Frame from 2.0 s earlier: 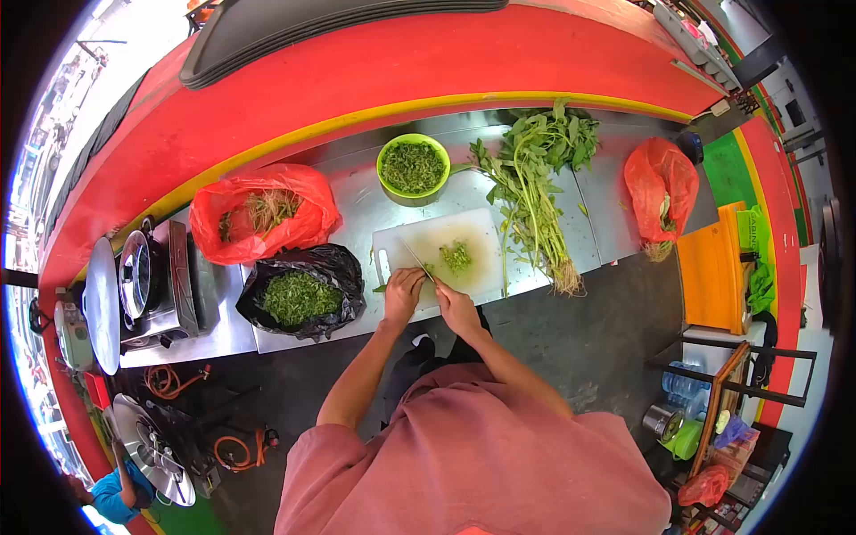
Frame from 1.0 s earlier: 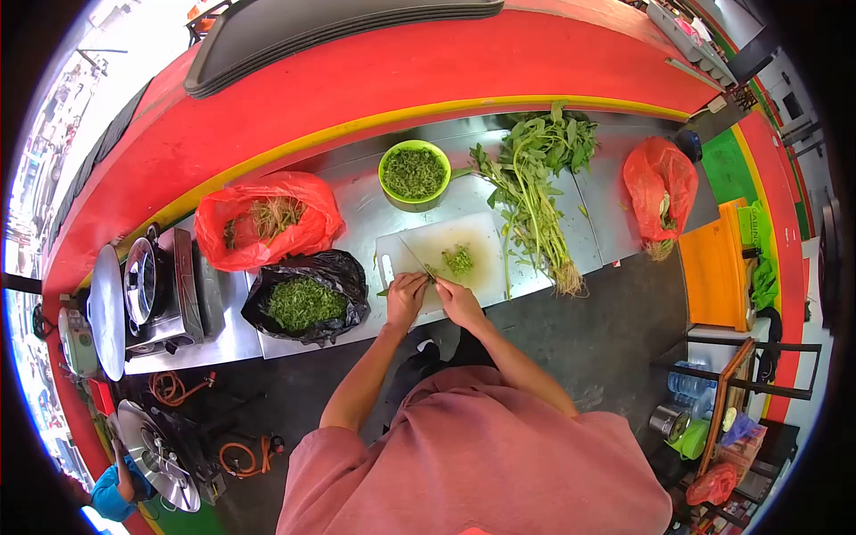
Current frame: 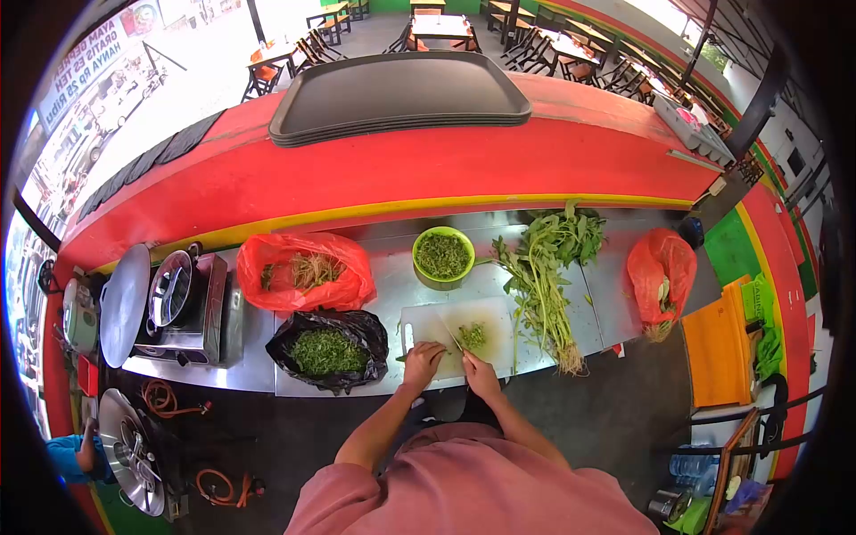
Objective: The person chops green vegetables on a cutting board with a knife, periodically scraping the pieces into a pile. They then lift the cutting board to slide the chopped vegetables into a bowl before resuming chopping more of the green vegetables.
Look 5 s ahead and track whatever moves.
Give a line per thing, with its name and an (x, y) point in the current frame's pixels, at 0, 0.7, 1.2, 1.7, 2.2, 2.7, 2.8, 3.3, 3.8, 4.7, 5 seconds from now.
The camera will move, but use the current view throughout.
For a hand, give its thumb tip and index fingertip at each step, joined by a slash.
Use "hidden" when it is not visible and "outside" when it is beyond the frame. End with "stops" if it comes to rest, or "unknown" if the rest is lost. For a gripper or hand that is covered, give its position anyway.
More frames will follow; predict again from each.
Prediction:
kitchen knife: (453, 338) (469, 336) (464, 340) (450, 348) (450, 351) (449, 354) (447, 344) (446, 346) (439, 336) stops
right hand: (464, 355)/(463, 346) (475, 363)/(478, 350) (471, 368)/(472, 356) (462, 375)/(462, 365) (463, 377)/(462, 367) (462, 377)/(461, 365) (464, 369)/(462, 357) (462, 367)/(460, 358) (454, 357)/(452, 347) stops

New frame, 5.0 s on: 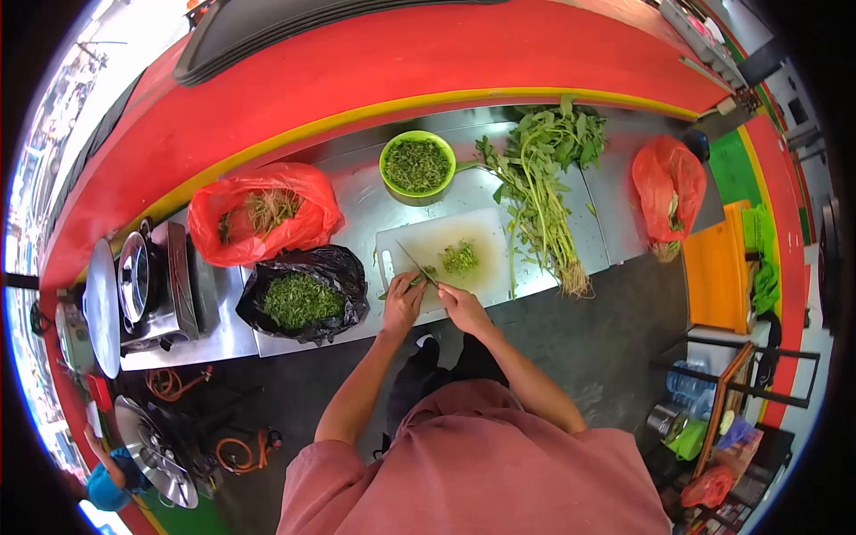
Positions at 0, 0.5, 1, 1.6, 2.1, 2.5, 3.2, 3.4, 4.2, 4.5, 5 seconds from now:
kitchen knife: (419, 266) (412, 266) (438, 260) (434, 267) (428, 259) (427, 262) (425, 261) (432, 269) stops

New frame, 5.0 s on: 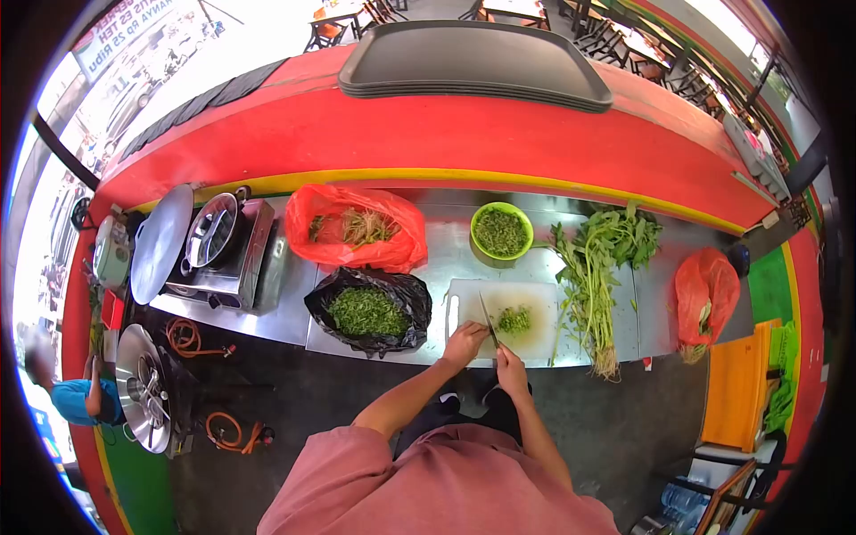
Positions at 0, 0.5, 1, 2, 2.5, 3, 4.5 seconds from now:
kitchen knife: (490, 324) (487, 324) (486, 322) (509, 307) (489, 316) (488, 320) (481, 320)
right hand: (498, 347)/(497, 339) (495, 345)/(495, 333) (493, 345)/(493, 333) (518, 334)/(519, 326) (501, 344)/(502, 334) (498, 348)/(497, 336) (493, 342)/(492, 330)

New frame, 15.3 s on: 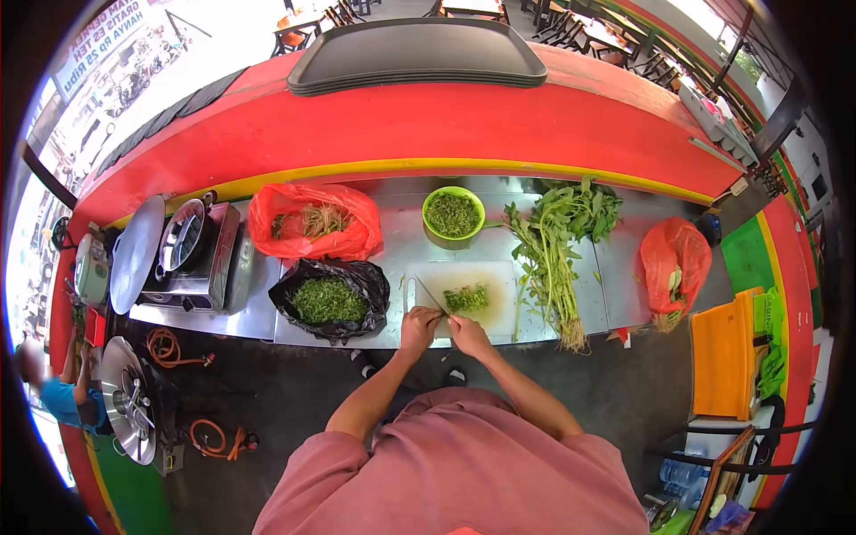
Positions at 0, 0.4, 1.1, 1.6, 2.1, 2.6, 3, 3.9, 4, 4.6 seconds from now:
kitchen knife: (433, 298) (432, 298) (436, 302) (451, 295) (444, 308) (435, 297) (437, 299) (439, 303) (440, 307) (433, 299)

